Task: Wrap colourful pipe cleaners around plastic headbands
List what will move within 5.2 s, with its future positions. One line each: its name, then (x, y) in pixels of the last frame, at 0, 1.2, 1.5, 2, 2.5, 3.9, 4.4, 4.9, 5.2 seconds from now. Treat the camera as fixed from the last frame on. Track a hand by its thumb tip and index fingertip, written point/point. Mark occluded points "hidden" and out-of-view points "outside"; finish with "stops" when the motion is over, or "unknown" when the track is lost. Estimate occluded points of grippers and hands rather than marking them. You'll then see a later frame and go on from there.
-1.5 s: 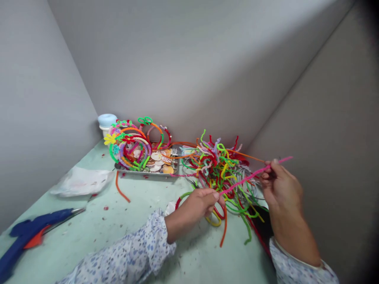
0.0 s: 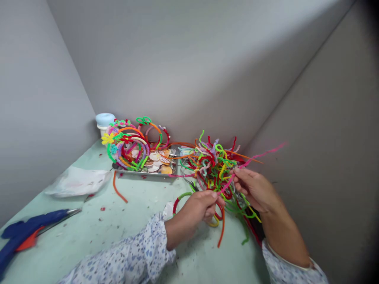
pink pipe cleaner: (249, 162) (253, 161) (254, 161) (256, 162) (256, 163) (255, 163) (238, 168) (234, 172) (231, 172)
left hand: (217, 193)/(224, 206) (219, 199)/(219, 209) (226, 206)/(230, 217) (235, 218)/(235, 226) (233, 219)/(232, 227) (227, 214)/(226, 220) (221, 212)/(225, 222) (205, 204)/(207, 213) (202, 202)/(206, 211)
right hand: (234, 169)/(232, 176) (240, 165)/(242, 174) (243, 164)/(244, 174) (247, 165)/(249, 176) (248, 166)/(249, 173) (245, 168)/(243, 172) (231, 178)/(233, 183) (212, 193)/(209, 193) (207, 194)/(202, 197)

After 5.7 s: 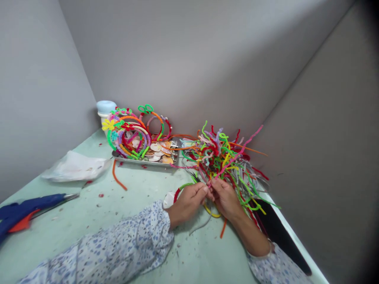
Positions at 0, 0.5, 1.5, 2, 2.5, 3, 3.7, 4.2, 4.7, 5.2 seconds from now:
pink pipe cleaner: (237, 155) (234, 164) (234, 151) (234, 154) (230, 156) (234, 161) (243, 164) (243, 167) (236, 165) (232, 166)
grey headband partly wrapped in green and red: (189, 185) (189, 185) (189, 185) (189, 185) (189, 185) (189, 185) (189, 185) (201, 183) (210, 186) (208, 186)
left hand: (208, 187)/(210, 200) (206, 184)/(206, 191) (208, 187)/(207, 194) (206, 187)/(206, 193) (205, 186)/(205, 194) (206, 186)/(204, 195) (190, 171)/(190, 173) (195, 184)/(194, 185) (207, 186)/(204, 185) (208, 185)/(208, 186)

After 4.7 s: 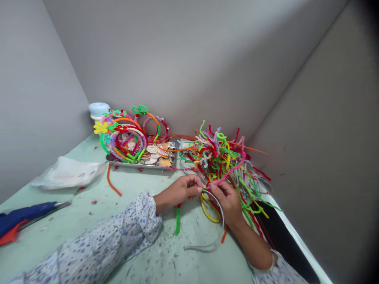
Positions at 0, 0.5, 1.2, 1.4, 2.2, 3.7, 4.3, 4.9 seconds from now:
pink pipe cleaner: (236, 167) (231, 168) (224, 171) (223, 170) (220, 172) (222, 170) (224, 170) (226, 169)
left hand: (204, 190)/(202, 189) (205, 190)/(205, 189) (203, 193)/(203, 194) (203, 193)/(202, 195) (204, 193)/(200, 197) (205, 196)/(202, 200) (203, 196)/(200, 202) (203, 194)/(198, 201)
right hand: (213, 185)/(210, 187) (209, 187)/(208, 190) (207, 188)/(204, 190) (206, 188)/(205, 191) (204, 189)/(204, 193) (207, 188)/(207, 193) (205, 191)/(205, 195) (205, 192)/(204, 195)

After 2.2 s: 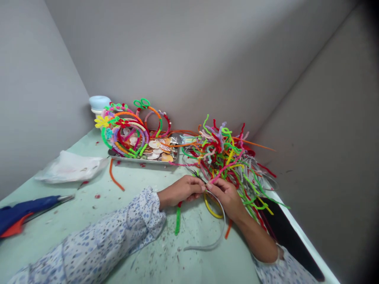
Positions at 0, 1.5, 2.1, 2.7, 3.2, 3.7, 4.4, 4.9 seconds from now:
pink pipe cleaner: (225, 169) (227, 167) (229, 166) (231, 165) (277, 154) (281, 172) (282, 189) (240, 239)
grey headband partly wrapped in green and red: (208, 192) (209, 193) (209, 195) (211, 193) (203, 186) (199, 187) (197, 184) (204, 181)
left hand: (208, 190)/(204, 193) (209, 192)/(206, 197) (207, 192)/(203, 198) (207, 190)/(202, 197) (201, 181)/(201, 187) (201, 182)/(201, 189) (198, 181)/(198, 187) (203, 179)/(195, 186)
right hand: (208, 185)/(208, 190) (211, 184)/(210, 190) (209, 187)/(208, 192) (208, 188)/(207, 191) (207, 185)/(204, 183) (208, 186)/(206, 183) (204, 190)/(200, 189) (202, 192)/(196, 189)

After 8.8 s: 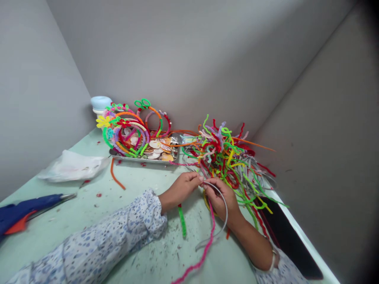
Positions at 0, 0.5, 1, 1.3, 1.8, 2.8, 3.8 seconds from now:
pink pipe cleaner: (211, 238) (213, 239) (204, 246) (202, 245) (202, 242) (232, 240) (232, 247)
right hand: (206, 186)/(203, 185) (207, 185)/(203, 184) (207, 186)/(204, 184) (206, 187)/(203, 185) (204, 188)/(203, 185) (204, 185)/(204, 184) (205, 192)/(199, 194)

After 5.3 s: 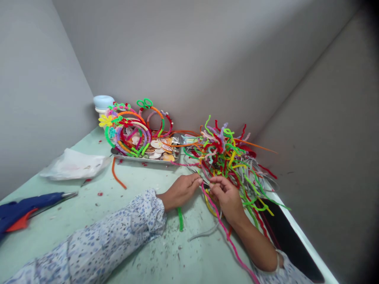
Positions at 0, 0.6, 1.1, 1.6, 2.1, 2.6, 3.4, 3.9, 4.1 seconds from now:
left hand: (202, 180)/(200, 188) (204, 183)/(204, 185) stops
right hand: (210, 183)/(211, 181) (210, 184)/(211, 182) (210, 184)/(210, 182) (211, 183)/(211, 182) (210, 183)/(211, 181) (209, 183)/(207, 184) (206, 184)/(204, 184) stops

